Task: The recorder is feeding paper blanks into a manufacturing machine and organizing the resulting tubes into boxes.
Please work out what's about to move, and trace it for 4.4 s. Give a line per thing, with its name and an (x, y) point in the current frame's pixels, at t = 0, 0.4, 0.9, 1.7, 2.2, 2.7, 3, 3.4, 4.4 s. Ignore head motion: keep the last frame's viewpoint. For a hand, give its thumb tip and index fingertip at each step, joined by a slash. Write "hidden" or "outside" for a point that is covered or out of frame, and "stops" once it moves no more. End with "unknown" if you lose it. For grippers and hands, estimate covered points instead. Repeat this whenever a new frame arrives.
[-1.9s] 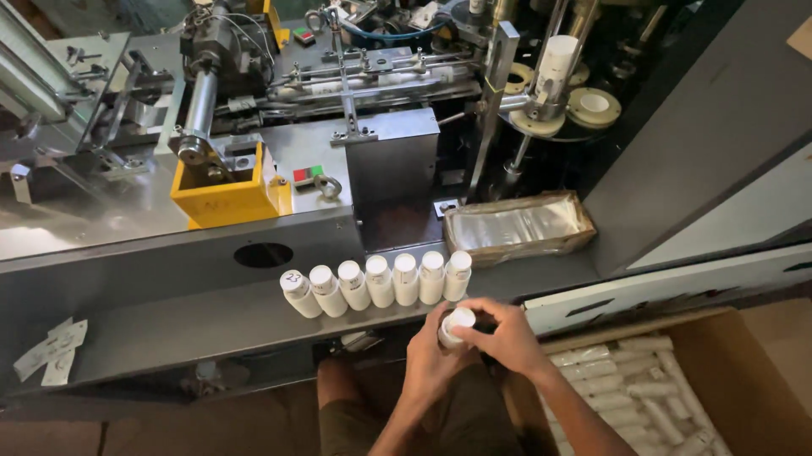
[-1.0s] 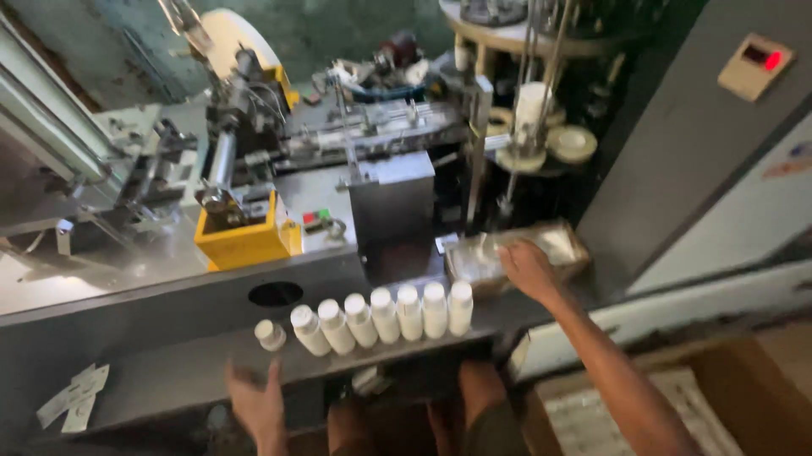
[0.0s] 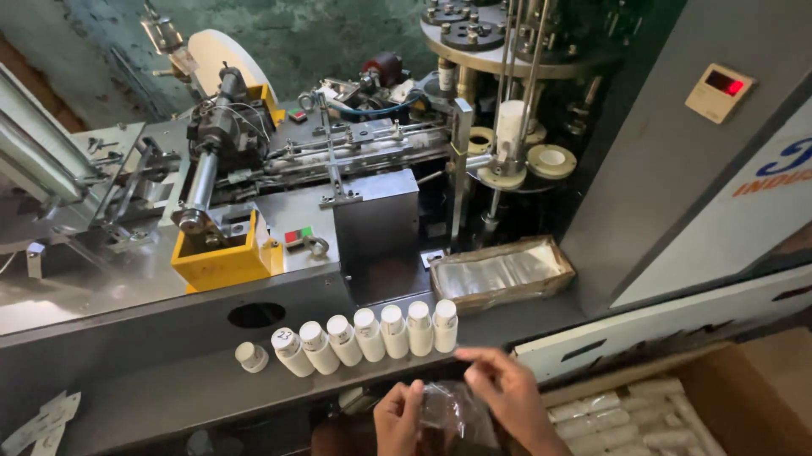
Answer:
tall stack of white paper cups: (445, 326) (445, 326) (445, 326) (494, 422) (531, 414) hidden hidden hidden hidden
clear plastic sleeve: (447, 415) (456, 431) (455, 345) (493, 419) (529, 413) hidden hidden hidden hidden
clear plastic sleeve: hidden hidden hidden hidden hidden (487, 261) (459, 315) (452, 416) (412, 305)
left hand: (411, 383)/(414, 407) (444, 408)/(440, 408) (440, 333)/(439, 323) (448, 364)/(457, 360) (473, 397)/(468, 378) (457, 419)/(457, 401) (435, 353)/(424, 335) (434, 384)/(431, 404) (416, 326)/(411, 327)
right hand: (471, 369)/(465, 349) (466, 441)/(470, 432) (467, 292)/(459, 294) (460, 360)/(451, 365) (527, 421)/(513, 397) (490, 259)/(492, 265) (473, 341)/(461, 331) (458, 389)/(455, 369) (433, 297)/(423, 298)

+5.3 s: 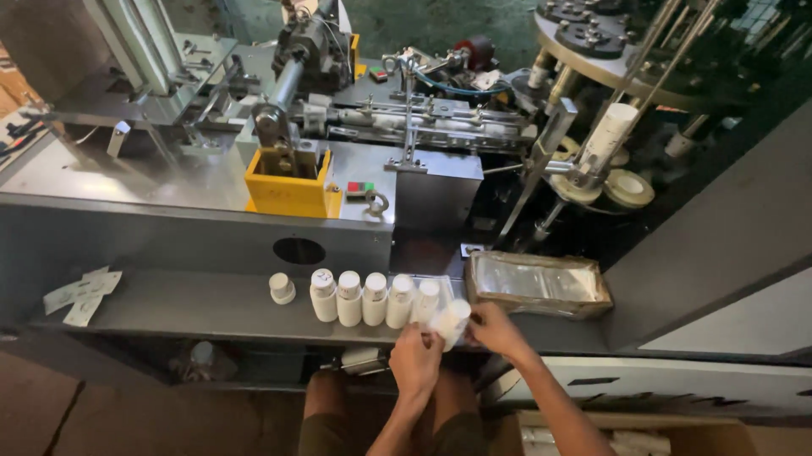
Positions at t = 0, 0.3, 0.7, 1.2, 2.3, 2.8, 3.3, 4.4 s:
tall stack of white paper cups: (449, 324) (459, 321) (492, 398) (494, 409) hidden hidden hidden hidden
tall stack of white paper cups: (425, 303) (425, 303) (425, 303) (425, 303) (425, 303) (425, 303) (425, 303) (456, 401)
clear plastic sleeve: (441, 317) (457, 319) (507, 397) (508, 417) hidden hidden hidden hidden
clear plastic sleeve: hidden hidden hidden hidden (474, 361) (448, 388) (474, 378) (456, 401)
left hand: (438, 332)/(427, 333) (436, 331)/(435, 326) (443, 337)/(473, 354) (483, 394)/(479, 383) (456, 348)/(448, 357) (443, 350)/(432, 371) (425, 325)/(433, 328) (436, 339)/(430, 338)
right hand: (463, 320)/(459, 324) (466, 324)/(459, 326) (463, 344)/(458, 340) (484, 405)/(485, 372) (493, 356)/(495, 328) (465, 380)/(458, 369) (474, 319)/(449, 331) (459, 360)/(446, 355)

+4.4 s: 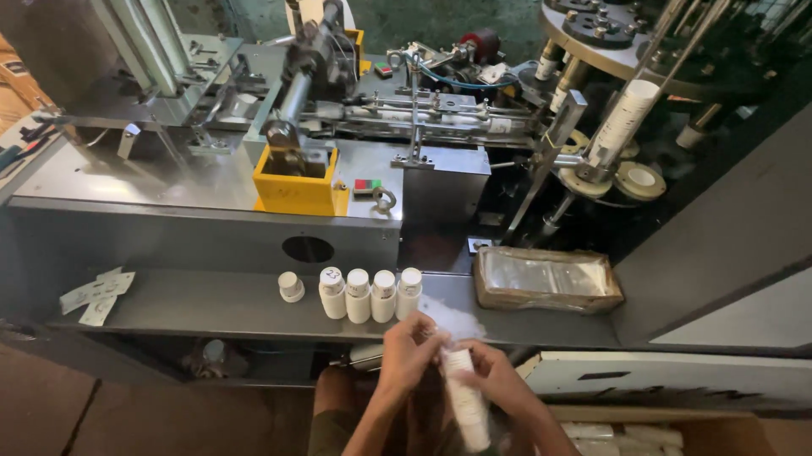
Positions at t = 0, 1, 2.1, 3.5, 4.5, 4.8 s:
tall stack of white paper cups: (409, 294) (409, 294) (409, 294) (485, 402) hidden hidden
clear plastic sleeve: hidden (519, 267) (457, 426) (485, 403) hidden hidden
clear plastic sleeve: hidden hidden hidden hidden (527, 269) (489, 319)
left hand: (445, 336)/(438, 335) (458, 364)/(458, 350) (450, 392)/(443, 393) (468, 357)/(467, 368) (466, 397)/(467, 384) (467, 330)/(454, 316)
right hand: (468, 357)/(455, 352) (544, 286)/(535, 285) (463, 408)/(458, 396) (486, 351)/(459, 358) (548, 272)/(540, 272) (507, 352)/(499, 335)

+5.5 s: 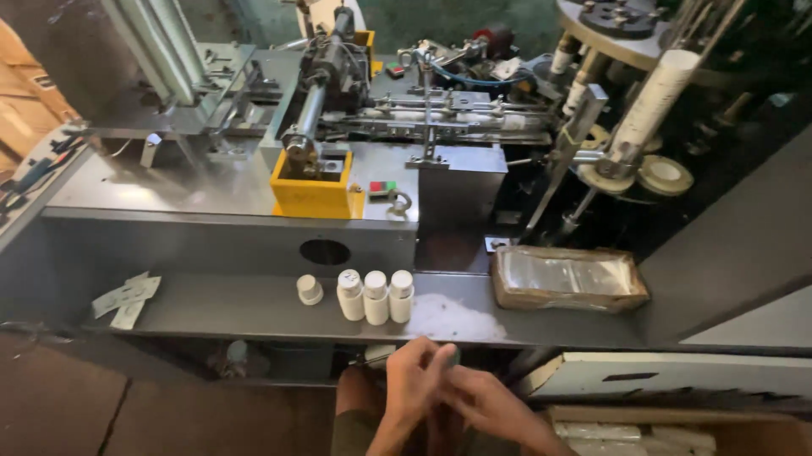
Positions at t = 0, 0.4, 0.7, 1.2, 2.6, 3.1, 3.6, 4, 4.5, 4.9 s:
tall stack of white paper cups: (401, 296) (401, 296) (401, 296) (455, 342) hidden hidden hidden hidden hidden hidden
tall stack of white paper cups: (376, 298) (376, 298) (376, 298) (376, 298) (376, 298) (376, 298) (376, 298) (376, 298) (393, 303) (454, 333)
clear plastic sleeve: (468, 343) (451, 356) (416, 300) (454, 341) hidden hidden hidden hidden hidden hidden
clear plastic sleeve: hidden hidden hidden hidden (525, 278) (460, 373) (417, 364) (387, 358) (382, 306) (453, 333)
left hand: (445, 339)/(438, 357) (409, 325)/(417, 328) (396, 301)/(395, 308) (411, 322)/(435, 323) (475, 341)/(456, 293) unknown
right hand: (442, 397)/(434, 380) (455, 305)/(450, 320) (424, 295)/(418, 294) (439, 362)/(430, 328) (537, 310)/(524, 296) (473, 383)/(474, 360) (447, 433)/(445, 423) (419, 302)/(409, 312) (407, 308)/(405, 300) (482, 260)/(468, 260)

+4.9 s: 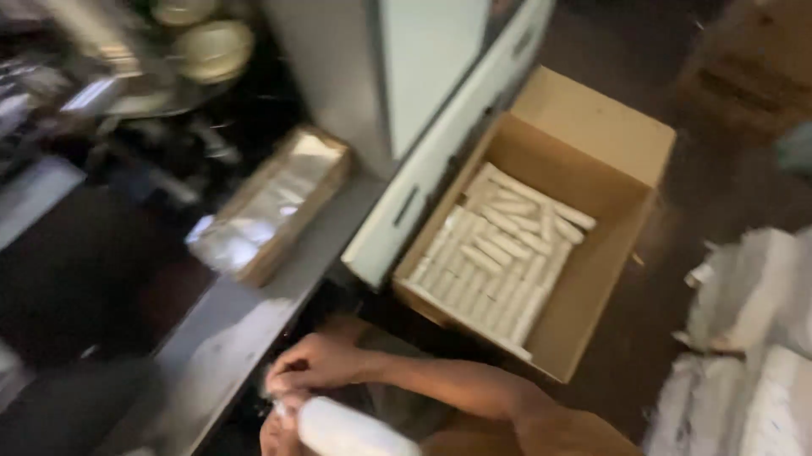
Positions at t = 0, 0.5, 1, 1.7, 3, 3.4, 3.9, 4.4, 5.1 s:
tall stack of white paper cups: (355, 432) (481, 309) (608, 277) hidden hidden hidden hidden hidden hidden
clear plastic sleeve: (355, 432) (479, 311) (608, 278) hidden hidden hidden hidden hidden hidden
wrapped pack of paper cups: hidden (566, 195) (566, 195) (566, 195) (578, 166) (541, 159) (516, 135) (504, 139) (520, 118)
wrapped pack of paper cups: hidden (570, 167) (570, 167) (570, 167) (570, 167) (570, 167) (570, 167) (570, 167) (534, 150)
left hand: (311, 405)/(315, 399) (451, 298)/(446, 284) (501, 214)/(495, 181) (489, 193)/(483, 167) (492, 188)/(489, 161) (493, 187)/(486, 165) (500, 186)/(490, 162) (493, 183)/(484, 161) (494, 175)/(486, 152)
right hand: (281, 386)/(279, 388) (460, 298)/(460, 281) (609, 264)/(623, 261) (590, 225)/(600, 212) (549, 159)/(553, 160) (546, 155)/(560, 153) (506, 134)/(517, 138) (493, 140)/(504, 154) (528, 158)/(539, 157)

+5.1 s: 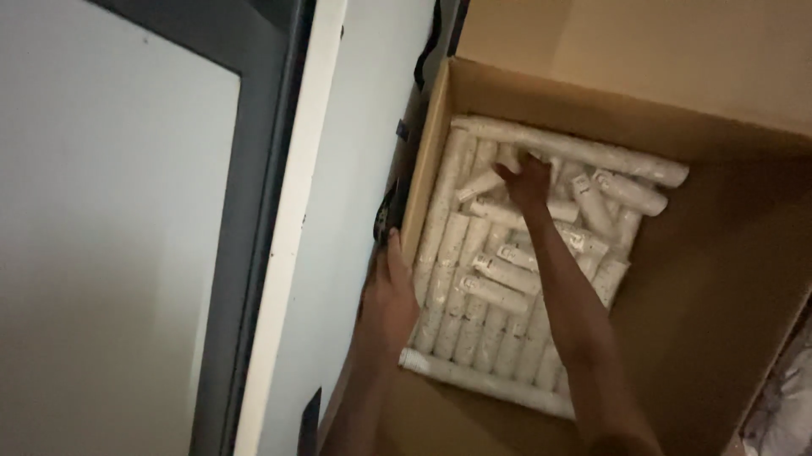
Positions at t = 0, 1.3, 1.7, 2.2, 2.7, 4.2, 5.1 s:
wrapped pack of paper cups: (488, 181) (469, 169) stops
wrapped pack of paper cups: (556, 209) (480, 127) (498, 125) (483, 117) stops
wrapped pack of paper cups: (497, 213) (497, 213) (497, 213) (516, 185) (490, 176) (503, 169) (503, 169)
wrapped pack of paper cups: (591, 204) (591, 204) (591, 204) (591, 204) (591, 204) (525, 118) (544, 107)
wrapped pack of paper cups: (580, 239) (580, 239) (580, 239) (580, 239) (580, 239) (580, 239) (536, 182)
left hand: (407, 269)/(390, 229) (404, 273)/(389, 227) (417, 252)/(400, 212) (402, 251)/(386, 209) (407, 244)/(388, 205) (418, 228)/(400, 185) (414, 212)/(403, 164)
right hand: (489, 162)/(508, 154) (465, 120)/(498, 106) (466, 120)/(487, 137) (509, 197)/(495, 177) (484, 178)/(502, 149) (520, 123)/(558, 113) (544, 153)/(543, 149)

